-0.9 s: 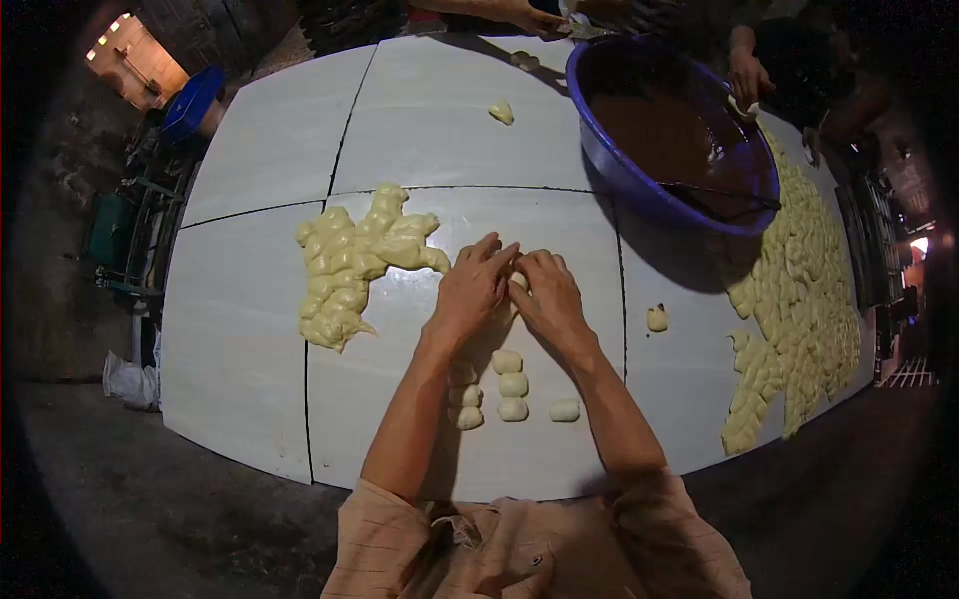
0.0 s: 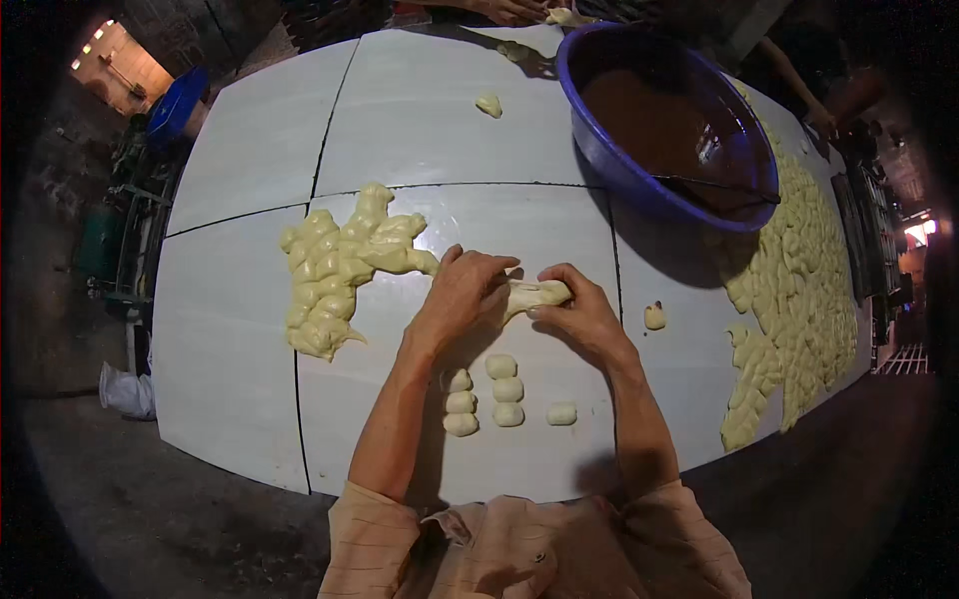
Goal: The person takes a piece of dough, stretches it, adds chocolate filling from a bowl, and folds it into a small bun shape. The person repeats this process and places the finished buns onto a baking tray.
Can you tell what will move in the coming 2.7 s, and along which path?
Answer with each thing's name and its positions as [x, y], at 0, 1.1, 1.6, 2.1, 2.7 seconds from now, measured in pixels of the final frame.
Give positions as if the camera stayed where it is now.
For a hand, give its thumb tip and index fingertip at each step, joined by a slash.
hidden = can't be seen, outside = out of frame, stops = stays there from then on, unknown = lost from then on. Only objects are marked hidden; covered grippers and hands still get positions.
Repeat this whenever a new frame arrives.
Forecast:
small piece of pale dough: [539, 294] [610, 318] [666, 302] [648, 192] [633, 281]
left hand: [505, 290]/[515, 262] [604, 330]/[590, 307] [692, 316]/[644, 233] [617, 302]/[608, 277] [611, 277]/[619, 271]
right hand: [537, 305]/[539, 282] [614, 315]/[609, 302] [691, 285]/[682, 274] [649, 184]/[652, 184] [658, 255]/[648, 254]

